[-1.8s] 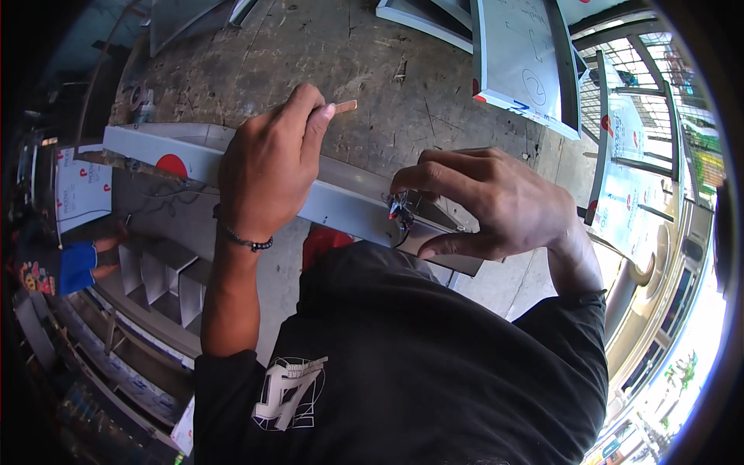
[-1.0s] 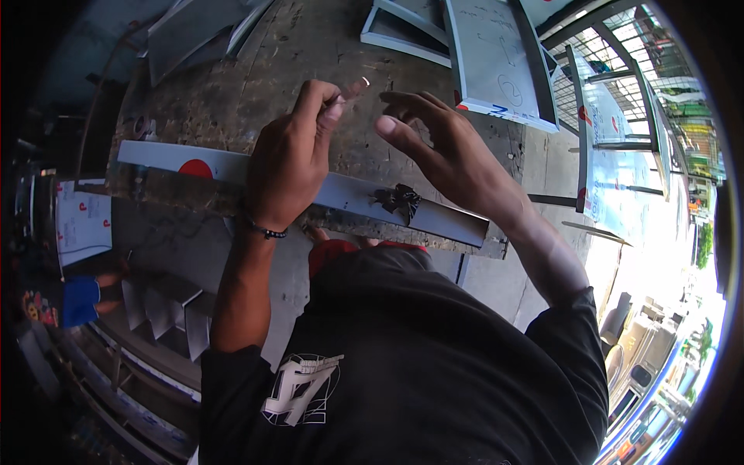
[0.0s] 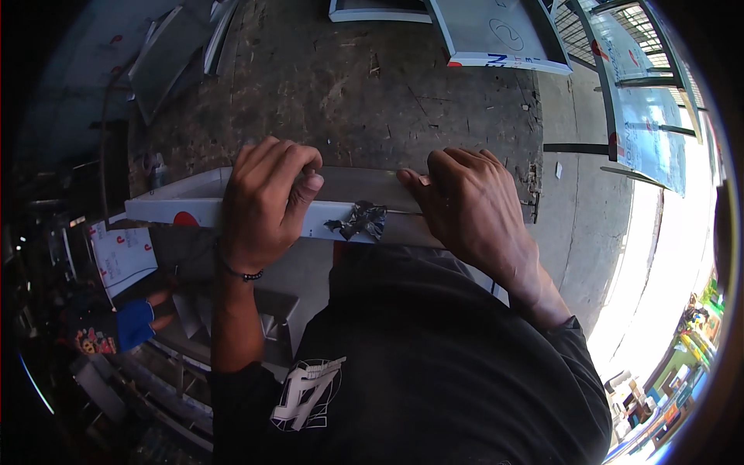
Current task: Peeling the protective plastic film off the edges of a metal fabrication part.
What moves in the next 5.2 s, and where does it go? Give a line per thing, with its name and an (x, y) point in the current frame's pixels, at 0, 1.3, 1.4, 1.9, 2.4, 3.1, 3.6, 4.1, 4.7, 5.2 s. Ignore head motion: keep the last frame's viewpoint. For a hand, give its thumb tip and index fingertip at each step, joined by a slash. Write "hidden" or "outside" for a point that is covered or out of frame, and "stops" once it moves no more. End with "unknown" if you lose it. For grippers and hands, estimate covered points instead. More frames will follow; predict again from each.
stainless steel tray: (331, 198) (330, 196) (326, 191) (314, 186) (320, 187) (337, 190) (340, 194) (335, 193) (307, 201) (292, 219)
small copper scraper: (422, 180) (435, 221) (437, 213) (442, 204) (438, 204) (432, 217) (432, 231) (435, 226) (441, 210) (439, 236)
crumpled strip of protective film: (362, 220) (335, 218) (253, 193) (368, 202) (370, 203) hidden hidden (290, 217) (206, 211) (254, 239)
left hand: (322, 168)/(311, 163) (318, 184)/(302, 198) (254, 172)/(240, 188) (355, 204)/(334, 205) (352, 206)/(345, 202) (361, 204)/(349, 198) (341, 183)/(328, 189) (262, 188)/(253, 203) (157, 183)/(164, 204) (206, 172)/(214, 206)
right hand: (405, 176)/(441, 186) (413, 239)/(435, 220) (408, 236)/(439, 214) (408, 233)/(433, 202) (409, 230)/(434, 202) (409, 244)/(436, 217) (412, 242)/(433, 225) (409, 248)/(438, 223) (410, 232)/(436, 212) (409, 255)/(435, 234)

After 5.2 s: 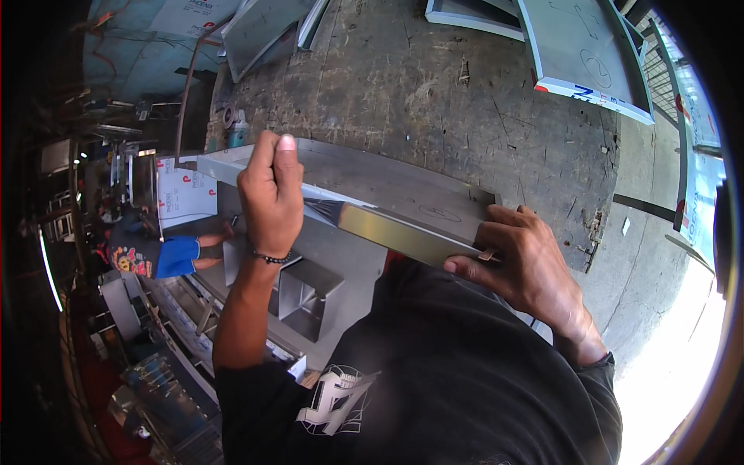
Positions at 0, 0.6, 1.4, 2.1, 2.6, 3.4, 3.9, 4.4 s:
stainless steel tray: (355, 198) (354, 190) (363, 181) (367, 185) (375, 193) stops
small copper scraper: (487, 253) (505, 249) (508, 251) (506, 268) (495, 279) (489, 275) (496, 269) (500, 262)
crumpled strip of protective film: (314, 206) (330, 200) hidden hidden hidden (344, 180) hidden hidden
left hand: (284, 134)/(285, 167) (345, 189)/(324, 187) (338, 175)/(321, 186) (355, 183)/(357, 174) (353, 208)/(359, 200) (338, 181)/(331, 175) (358, 196)/(356, 191) (338, 187)/(342, 178)
right hand: (453, 263)/(484, 251) (461, 257)/(501, 249) (463, 259)/(506, 251) (458, 276)/(504, 264) (452, 287)/(493, 273) (452, 279)/(491, 269) (455, 272)/(497, 265) (458, 268)/(499, 261)

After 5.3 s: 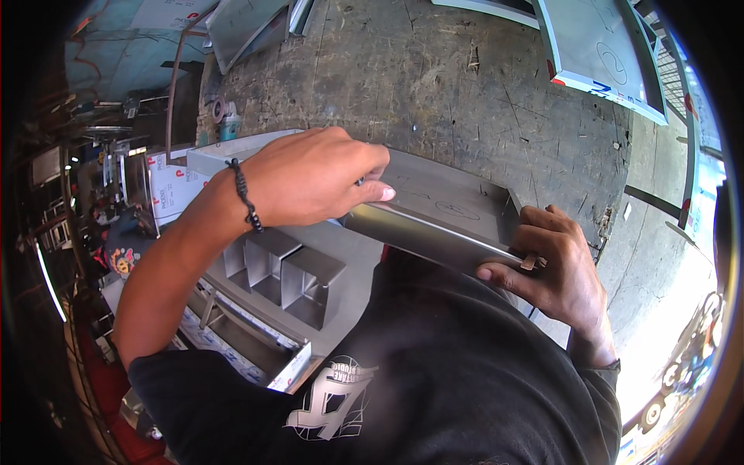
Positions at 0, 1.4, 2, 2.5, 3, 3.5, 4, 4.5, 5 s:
stainless steel tray: (374, 195) (356, 182) (357, 182) (357, 183) (353, 189) (352, 177) (349, 165) (341, 163) (336, 171)
small copper scraper: (530, 263) (547, 245) (549, 243) (546, 245) (441, 247) (439, 243) (440, 237) (456, 223) (443, 230)
crumpled strip of protective film: (359, 184) hidden (331, 184) (335, 185) (339, 185) (342, 186) (312, 177) (255, 198) (270, 201)
left hand: (377, 186)/(351, 178) (348, 198)/(339, 191) (326, 169)/(318, 166) (350, 175)/(328, 175) (355, 184)/(334, 191) (344, 159)/(322, 158) (301, 146)/(288, 153) (278, 172)/(268, 169) (321, 181)/(312, 173)
right hand: (482, 275)/(524, 261) (490, 263)/(537, 247) (490, 260)/(533, 244) (486, 262)/(532, 246) (399, 235)/(444, 191) (404, 236)/(440, 205) (408, 227)/(448, 202) (414, 212)/(457, 196) (409, 223)/(451, 208)

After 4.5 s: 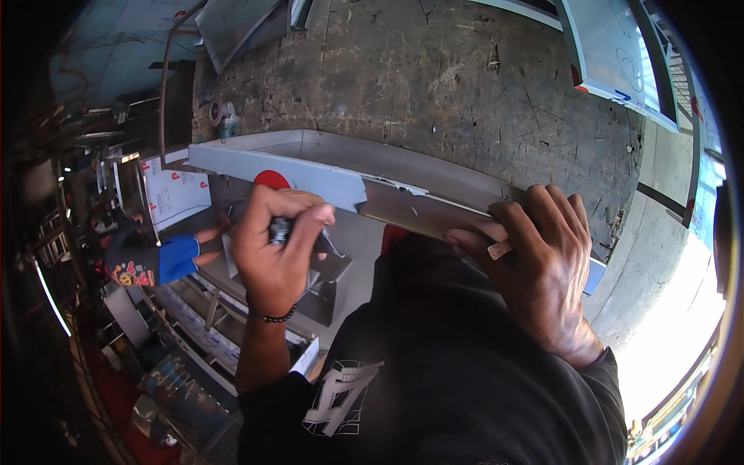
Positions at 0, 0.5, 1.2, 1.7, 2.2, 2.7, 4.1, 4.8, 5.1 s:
stainless steel tray: (378, 186) (373, 195) (366, 206) (367, 199) (349, 170) (376, 131) (439, 119) (409, 127) (368, 161)
small copper scraper: (500, 249) (487, 256) (483, 256) (492, 249) (522, 212) hidden hidden hidden hidden
crumpled strip of protective film: (285, 230) (301, 230) (320, 230) (310, 209) (211, 251) (285, 229) (344, 184) hidden hidden
left hand: (308, 199)/(296, 196) (353, 203)/(344, 197) (324, 208)/(309, 192) (304, 191)/(294, 192) (193, 236)/(202, 233) (273, 220)/(274, 219) (342, 183)/(345, 190) (321, 196)/(324, 195) (226, 214)/(229, 200)
right hand: (457, 237)/(501, 222) (452, 247)/(495, 234) (447, 253)/(491, 239) (459, 244)/(497, 235) (472, 210)/(512, 206) (542, 169)/(570, 195) (601, 185)/(613, 219) (599, 204)/(609, 172) (546, 226)/(572, 159)

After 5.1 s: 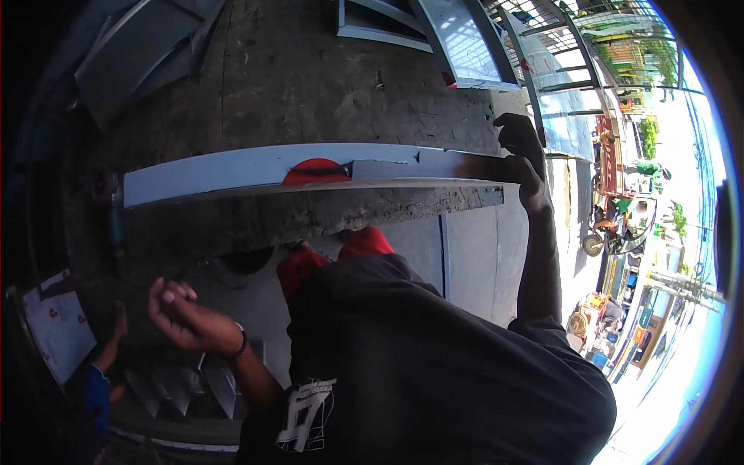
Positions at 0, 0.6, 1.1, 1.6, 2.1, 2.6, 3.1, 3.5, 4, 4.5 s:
stainless steel tray: (337, 172) (423, 151) (421, 139) (410, 158) (403, 175) (416, 184) (416, 177) (411, 172) (410, 171) (415, 174)
small copper scraper: hidden (482, 137) (480, 136) (408, 92) (392, 162) (417, 201) (409, 187) (400, 173) (395, 182) (405, 186)
left hand: (174, 285)/(167, 269) (489, 145)/(488, 128) (492, 132)/(500, 122) (406, 81)/(397, 77) (396, 158)/(387, 153) (409, 206)/(428, 191) (409, 190)/(418, 185) (406, 182)/(411, 178) (398, 190)/(404, 185) (406, 194)/(415, 182)
right hand: (509, 156)/(500, 122) (479, 149)/(500, 89) (493, 150)/(492, 89) (456, 176)/(460, 123) (448, 193)/(456, 165) (452, 208)/(463, 181) (453, 211)/(462, 179) (452, 206)/(457, 176) (452, 202)/(460, 175) (452, 206)/(461, 181)

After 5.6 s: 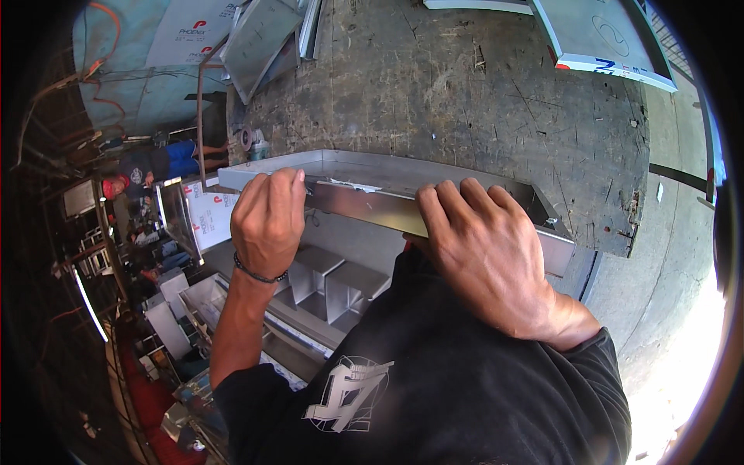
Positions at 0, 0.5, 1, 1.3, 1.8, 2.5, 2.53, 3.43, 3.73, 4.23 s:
stainless steel tray: (389, 195) (388, 200) (390, 205) (390, 209) (401, 221) (403, 223) (404, 223) (403, 220) (404, 219) (411, 217)
small copper scraper: hidden (261, 185) (367, 230) (335, 193) hidden hidden hidden hidden hidden hidden
left hand: (298, 170)/(291, 175) (262, 174)/(257, 172) (370, 244)/(370, 238) (362, 198)/(350, 192) (407, 212)/(392, 200) (405, 216)/(393, 198) (405, 218)/(393, 200) (405, 207)/(392, 196) (408, 216)/(393, 202) (420, 206)/(400, 197)
right hand: (427, 238)/(441, 202) (440, 238)/(443, 219) (440, 244)/(441, 222) (438, 251)/(440, 229) (434, 255)/(438, 240) (437, 262)/(432, 238) (437, 263)/(432, 239) (436, 256)/(440, 243) (437, 257)/(441, 247) (442, 256)/(440, 238)

